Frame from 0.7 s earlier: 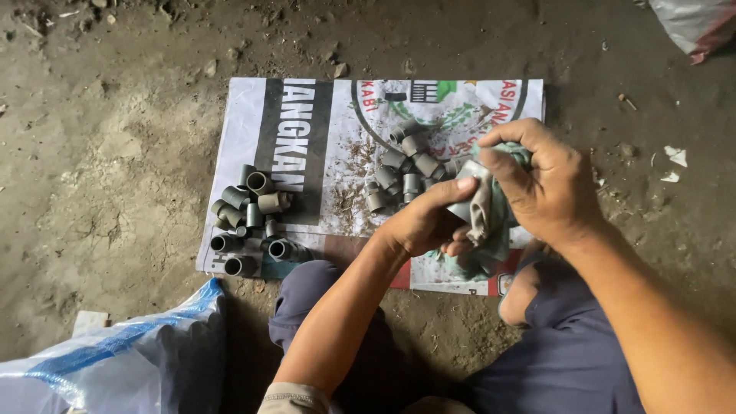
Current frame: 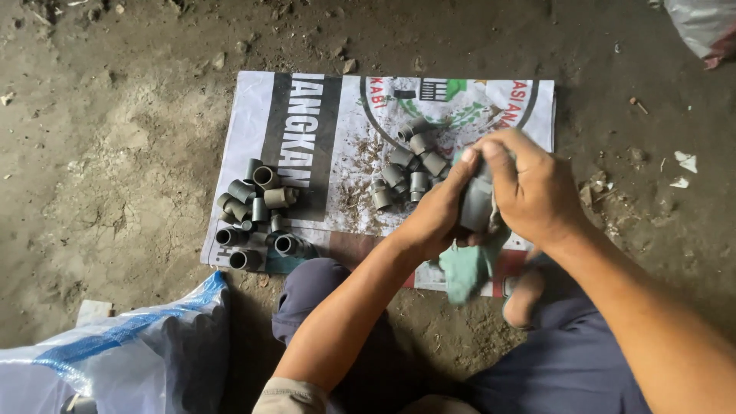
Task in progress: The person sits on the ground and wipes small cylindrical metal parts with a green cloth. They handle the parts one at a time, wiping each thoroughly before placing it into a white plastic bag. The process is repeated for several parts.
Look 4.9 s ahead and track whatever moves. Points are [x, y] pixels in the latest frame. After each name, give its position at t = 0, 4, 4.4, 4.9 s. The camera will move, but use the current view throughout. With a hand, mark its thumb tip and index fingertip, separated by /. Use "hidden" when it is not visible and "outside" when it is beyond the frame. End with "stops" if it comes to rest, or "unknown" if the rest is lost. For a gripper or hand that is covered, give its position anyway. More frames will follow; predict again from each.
green cloth: [474, 255] hidden [630, 234] [635, 162]
gray threaded pipe fitting: [383, 195] [380, 200] [382, 177] [478, 79]
left hand: [470, 157]/[496, 192] [389, 207]/[386, 215] [381, 182]/[375, 187] [452, 111]/[449, 116]

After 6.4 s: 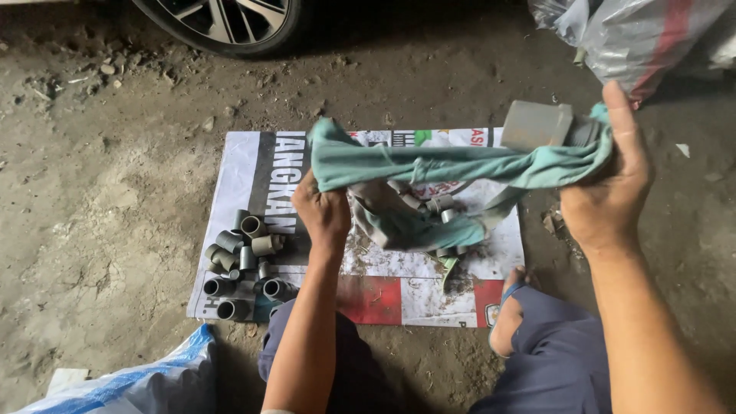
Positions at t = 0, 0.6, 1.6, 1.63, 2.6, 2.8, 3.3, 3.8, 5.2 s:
green cloth: [449, 178] [416, 198] [421, 201] [424, 201] [411, 203] [423, 198] [408, 204] [414, 196] [402, 205]
gray threaded pipe fitting: [546, 128] [451, 171] [457, 171] [457, 171] [437, 177] [457, 170] [431, 178] [452, 172] [420, 183]
left hand: [326, 172]/[340, 187] [416, 183]/[416, 168] [409, 220]/[407, 224] [410, 220]/[407, 224] [411, 191]/[411, 208] [433, 210]/[435, 213] [404, 189]/[409, 197] [422, 233]/[408, 238] [393, 188]/[401, 200]
right hand: [552, 148]/[613, 89] [489, 206]/[484, 127] [468, 200]/[462, 143] [469, 197]/[466, 143] [463, 196]/[458, 149] [473, 178]/[474, 145] [457, 200]/[450, 151] [468, 175]/[463, 146] [454, 210]/[436, 152]

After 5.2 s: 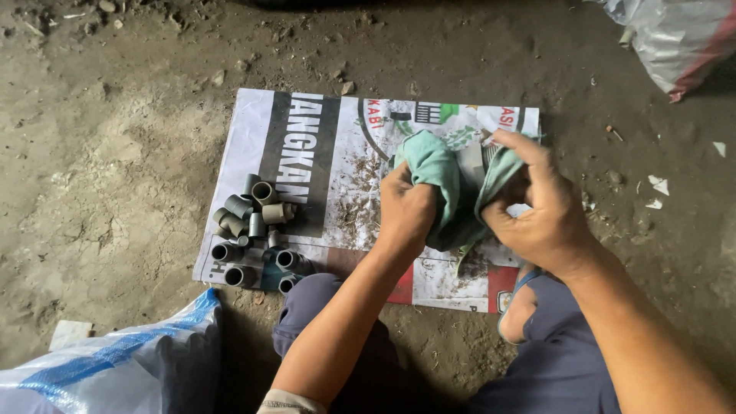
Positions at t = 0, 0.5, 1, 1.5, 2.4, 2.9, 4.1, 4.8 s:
green cloth: [451, 186] [472, 181] [477, 176] [464, 184] [481, 200] [477, 182] [463, 177] [476, 181]
gray threaded pipe fitting: [475, 163] [503, 158] [512, 159] [490, 165] [509, 166] [518, 157] [513, 158] [519, 158]
left hand: [442, 167]/[449, 180] [483, 194]/[464, 175] [490, 214]/[464, 202] [463, 175]/[461, 159] [458, 204]/[467, 194] [489, 215]/[470, 209] [463, 234]/[463, 212] [459, 234]/[451, 219]
right hand: [508, 196]/[501, 129] [521, 180]/[528, 127] [522, 155]/[528, 145] [501, 192]/[507, 153] [527, 183]/[540, 145] [537, 165]/[528, 145] [527, 186]/[528, 132] [534, 195]/[540, 137]

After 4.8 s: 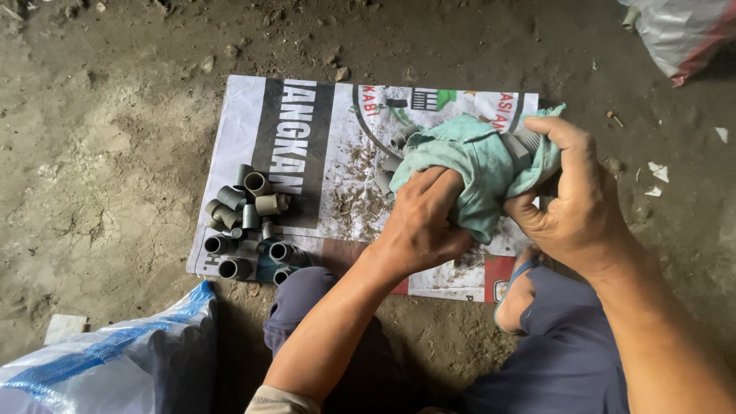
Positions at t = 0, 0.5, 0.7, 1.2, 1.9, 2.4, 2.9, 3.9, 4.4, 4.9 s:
green cloth: [471, 170] [465, 197] [466, 196] [472, 182] [477, 189] [486, 177] [471, 178] [463, 189] [467, 179] [476, 171]
gray threaded pipe fitting: [516, 146] [499, 158] [500, 157] [500, 159] [518, 157] [527, 156] [517, 149] [495, 161] [499, 162] [512, 149]
left hand: [454, 226]/[446, 210] [445, 178]/[449, 173] [446, 175]/[452, 174] [463, 181]/[463, 170] [460, 176]/[467, 202] [485, 199]/[475, 189] [461, 215]/[454, 208] [452, 181]/[453, 169] [468, 184]/[451, 165] [477, 196]/[458, 178]
right hand: [532, 185]/[539, 124] [511, 190]/[533, 127] [512, 184]/[534, 126] [505, 178]/[527, 144] [532, 190]/[546, 128] [529, 181]/[546, 140] [542, 168]/[539, 134] [509, 195]/[520, 140] [509, 202]/[515, 145] [510, 175]/[534, 136]

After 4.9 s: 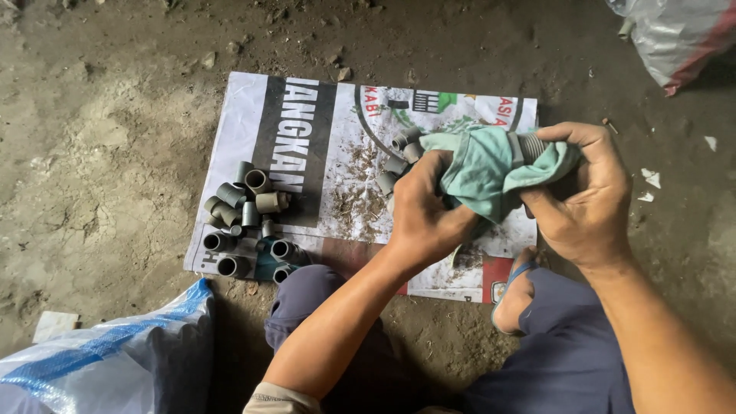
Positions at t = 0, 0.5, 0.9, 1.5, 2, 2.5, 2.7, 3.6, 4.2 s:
green cloth: [485, 170] [478, 186] [471, 186] [492, 188] [470, 197] [452, 188] [467, 176] [475, 216] [474, 177]
gray threaded pipe fitting: [521, 148] [514, 150] [509, 171] [522, 150] [508, 172] [478, 173] [534, 134] [462, 157] [441, 142]
left hand: [487, 194]/[467, 176] [482, 198]/[477, 191] [471, 172]/[465, 154] [480, 189]/[478, 186] [455, 188]/[463, 183] [421, 159]/[434, 168] [403, 154]/[410, 152] [457, 147]/[456, 164] [433, 143]/[438, 120]
right hand: [518, 175]/[543, 136] [511, 173]/[529, 131] [514, 206]/[520, 125] [528, 164]/[551, 118] [504, 211]/[536, 115] [486, 210]/[495, 143] [543, 175]/[575, 117] [470, 197]/[499, 144] [500, 172]/[494, 116]

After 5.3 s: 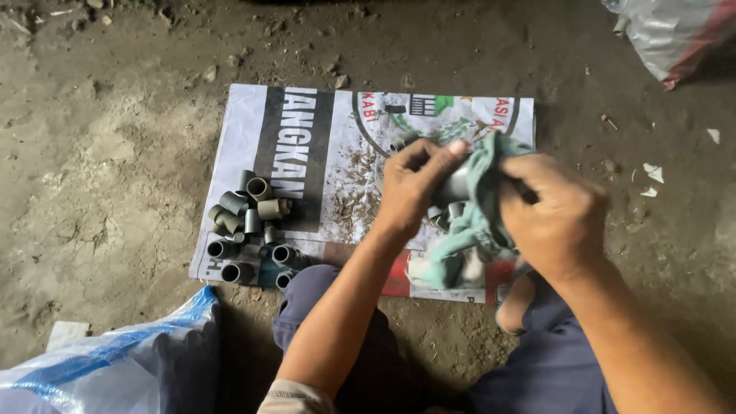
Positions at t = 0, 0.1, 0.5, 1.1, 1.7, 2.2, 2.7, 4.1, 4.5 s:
green cloth: [477, 213] [471, 202] [459, 247] [473, 240] [483, 216] [484, 217] [476, 265] [492, 259] [505, 194]
gray threaded pipe fitting: [457, 181] [441, 169] [459, 204] [474, 185] [469, 210] [459, 199] [486, 231] [488, 220] [456, 187]
left hand: [460, 146]/[444, 172] [443, 137]/[431, 166] [454, 157]/[452, 188] [438, 146]/[459, 172] [455, 198]/[464, 184] [446, 176]/[453, 160] [472, 220]/[481, 204] [495, 168]/[511, 203] [465, 155]/[469, 173]
right hand: [503, 166]/[505, 160] [495, 188]/[478, 176] [464, 244]/[476, 241] [460, 204]/[492, 213] [466, 244]/[468, 224] [455, 231]/[495, 203] [474, 289]/[462, 257] [491, 177]/[502, 212] [488, 165]/[496, 183]

